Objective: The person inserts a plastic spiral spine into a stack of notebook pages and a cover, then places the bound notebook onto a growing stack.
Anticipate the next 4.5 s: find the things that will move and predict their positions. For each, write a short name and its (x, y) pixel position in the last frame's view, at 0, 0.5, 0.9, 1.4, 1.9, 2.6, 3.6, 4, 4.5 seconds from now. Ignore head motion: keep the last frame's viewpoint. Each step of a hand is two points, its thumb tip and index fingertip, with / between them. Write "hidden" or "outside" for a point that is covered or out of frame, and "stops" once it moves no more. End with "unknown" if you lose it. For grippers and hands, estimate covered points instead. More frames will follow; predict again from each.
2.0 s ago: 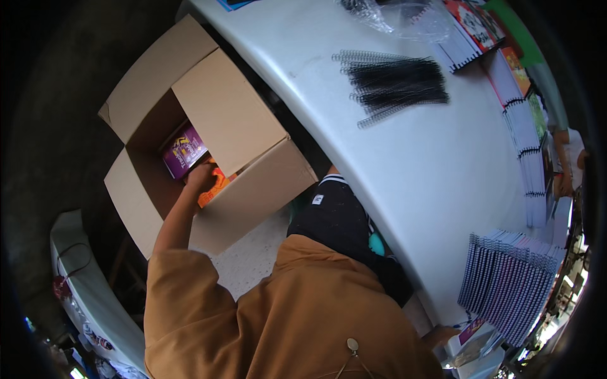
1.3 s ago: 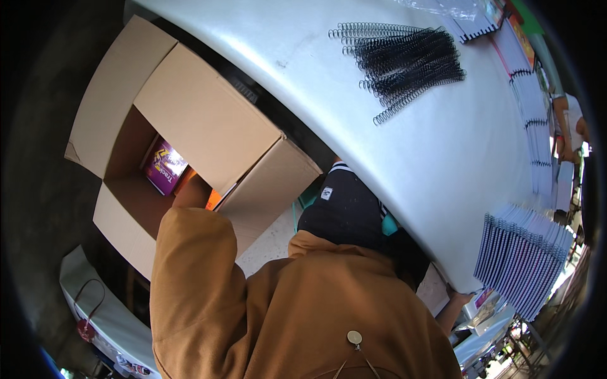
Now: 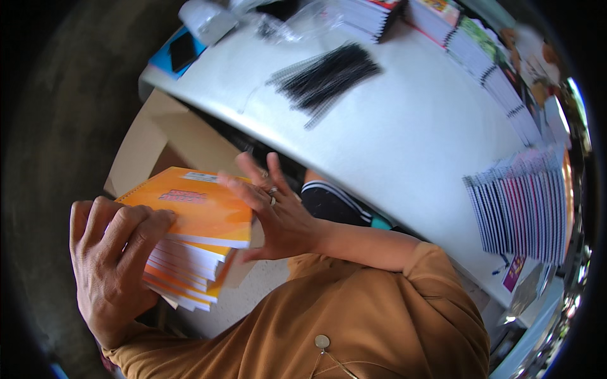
stack of unbound orange notebooks: (190, 223) (471, 105) (471, 114) (516, 140) stops
orange gymnastics notebook: hidden (448, 96) (450, 98) (432, 111) (408, 116) (448, 180) (451, 191) (444, 194) (447, 194)
left hand: (152, 249)/(163, 211) (413, 141)/(431, 101) (419, 106)/(421, 97) (414, 147)/(411, 143) (371, 135)/(328, 107) (416, 162)/(416, 138) (426, 176)/(424, 158) (419, 179)/(417, 163) (374, 135)/(387, 124)
right hand: (249, 259)/(247, 179) (450, 115)/(441, 109) (457, 126)/(431, 120) (459, 140)/(426, 128) (424, 122)/(419, 115) (452, 203)/(456, 187) (467, 224)/(483, 217) (455, 219)/(462, 212) (453, 219)/(462, 201)

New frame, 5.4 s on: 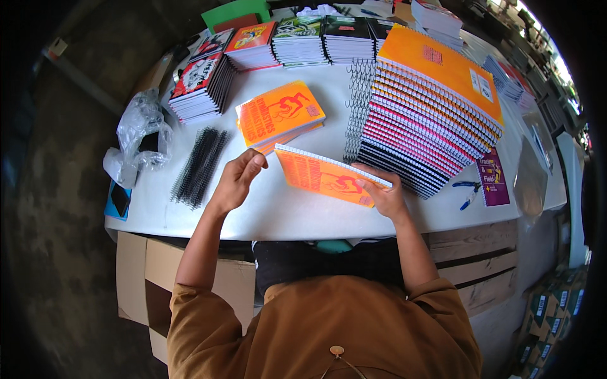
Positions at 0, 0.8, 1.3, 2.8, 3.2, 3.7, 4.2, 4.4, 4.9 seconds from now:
orange gymnastics notebook: (329, 177) (333, 176) (336, 183) (321, 203) (326, 209) (325, 205) (324, 184) (329, 195) (342, 196)
black spiral coil: (237, 175) (248, 170) (240, 158) (258, 173) (267, 171) (279, 175) (303, 162) (295, 170) (320, 162)
left hand: (258, 155)/(265, 162) (271, 141)/(268, 167) (278, 167)/(278, 147) (303, 230)/(284, 181) (328, 217)/(297, 172) (331, 244)/(329, 211) (346, 251)/(346, 205) (358, 233)/(350, 185) (369, 211)/(361, 156)
right hand: (358, 181)/(353, 167) (363, 184)/(357, 169) (363, 185)/(360, 174) (349, 220)/(346, 204) (349, 218)/(344, 201) (347, 213)/(341, 199) (342, 214)/(341, 194) (336, 218)/(336, 198) (346, 205)/(343, 185)

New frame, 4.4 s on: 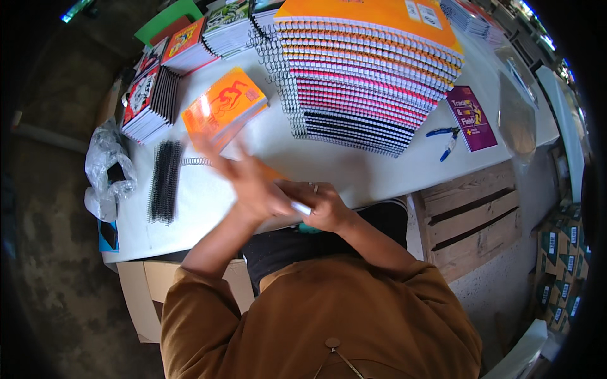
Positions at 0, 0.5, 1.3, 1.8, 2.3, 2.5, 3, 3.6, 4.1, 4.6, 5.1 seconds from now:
orange gymnastics notebook: (277, 182) (291, 180) (259, 183) (249, 176) (255, 203) (259, 205) outside (364, 1) stops
orange gymnastics notebook: hidden hidden hidden hidden hidden hidden hidden hidden (264, 196) (272, 170) (277, 165)
black spiral coil: (232, 168) (250, 154) (225, 155) (235, 169) (231, 178) (228, 178) outside (361, 22) stops
left hand: (319, 215)/(284, 171) (312, 193)/(291, 133) (288, 140)/(266, 147) (303, 231)/(270, 175) (286, 181)/(286, 171) (295, 184)/(286, 172) outside (226, 28)/(225, 25) (256, 222)/(262, 205) (241, 186)/(233, 168) (217, 178)/(206, 164)
right hand: (291, 204)/(282, 184) (298, 188)/(286, 168) (285, 162)/(276, 169) (274, 191)/(262, 168) (281, 183)/(277, 179) (284, 186)/(274, 180) (488, 39)/(503, 21) (462, 63)/(463, 39) (299, 166)/(285, 167) (297, 172)/(291, 162) (304, 167)/(295, 152)

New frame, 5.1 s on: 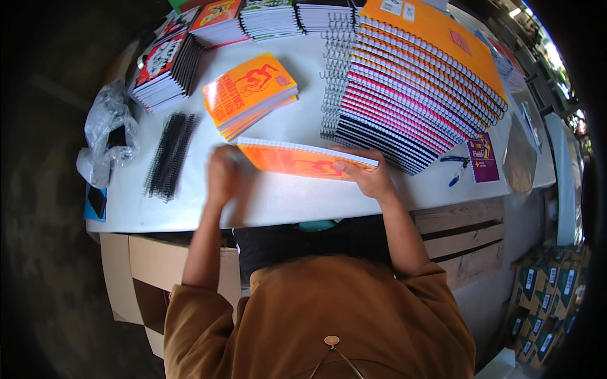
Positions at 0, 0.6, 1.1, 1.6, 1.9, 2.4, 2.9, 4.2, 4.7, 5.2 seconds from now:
orange gymnastics notebook: (306, 159) (311, 152) (310, 152) (309, 153) (311, 155) (311, 157) (309, 160) (297, 196) (304, 188) (292, 163)
black spiral coil: hidden (192, 168) (209, 159) (216, 158) (205, 141) (204, 136) (201, 136) (221, 166) (250, 157) (267, 138)
left hand: (230, 159)/(222, 143) (204, 138)/(207, 134) (236, 130)/(238, 148) (230, 118)/(236, 147) (242, 130)/(237, 123) (249, 135)/(246, 123) (243, 141)/(244, 125) (286, 206)/(266, 171) (310, 219)/(299, 189) (313, 232)/(310, 184)
right hand: (333, 167)/(327, 150) (341, 155)/(337, 141) (340, 156)/(334, 140) (340, 157)/(333, 141) (340, 159)/(333, 143) (339, 164)/(335, 150) (339, 166)/(333, 153) (326, 197)/(317, 181) (323, 192)/(315, 176) (315, 191)/(314, 168)

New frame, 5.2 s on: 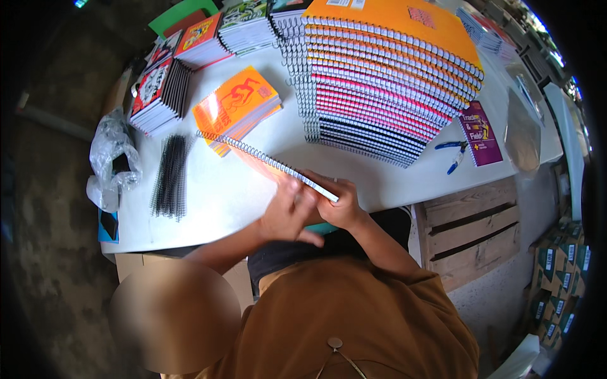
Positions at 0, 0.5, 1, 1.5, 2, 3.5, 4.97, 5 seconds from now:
orange gymnastics notebook: (281, 172) (300, 197) (277, 191) outside (407, 16) (399, 13) stops
black spiral coil: (252, 152) (248, 166) (254, 172) (329, 72) outside stops
left hand: (310, 238)/(299, 192) (330, 226)/(314, 174) (307, 184)/(313, 170) outside outside/(312, 2) (256, 197)/(255, 185) (219, 163)/(219, 166) (220, 166)/(218, 166)
right hand: (304, 197)/(297, 176) (297, 200)/(291, 174) (295, 188)/(293, 178) (474, 53)/(502, 40) (491, 61)/(481, 45) (314, 178)/(310, 168) (327, 177)/(315, 165) (328, 177)/(315, 165)

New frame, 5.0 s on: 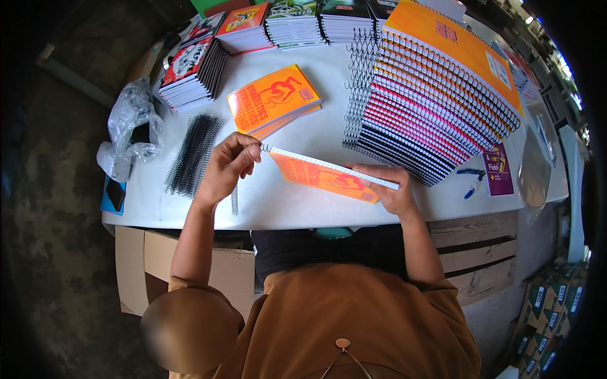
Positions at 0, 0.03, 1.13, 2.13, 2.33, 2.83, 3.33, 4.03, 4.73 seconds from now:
orange gymnastics notebook: (326, 175) (327, 175) (326, 190) (306, 204) (309, 199) (309, 185) (314, 198) (297, 174) (508, 33)
black spiral coil: (234, 169) (231, 171) (249, 154) (250, 174) (262, 172) (279, 157) (286, 161) (295, 163) (505, 28)
left hand: (258, 149)/(256, 152) (259, 152)/(255, 151) (288, 206)/(257, 157) (303, 223)/(274, 173) (308, 235)/(284, 184) (325, 242)/(313, 196) (337, 218)/(316, 176) (352, 194)/(359, 180) outside
right hand: (362, 181)/(354, 168) (363, 181)/(355, 167) (348, 200)/(339, 182) (340, 219)/(326, 194) (338, 216)/(323, 191) (331, 210)/(325, 185) (319, 206)/(316, 181) (326, 193)/(327, 186) (556, 122)/(560, 112)

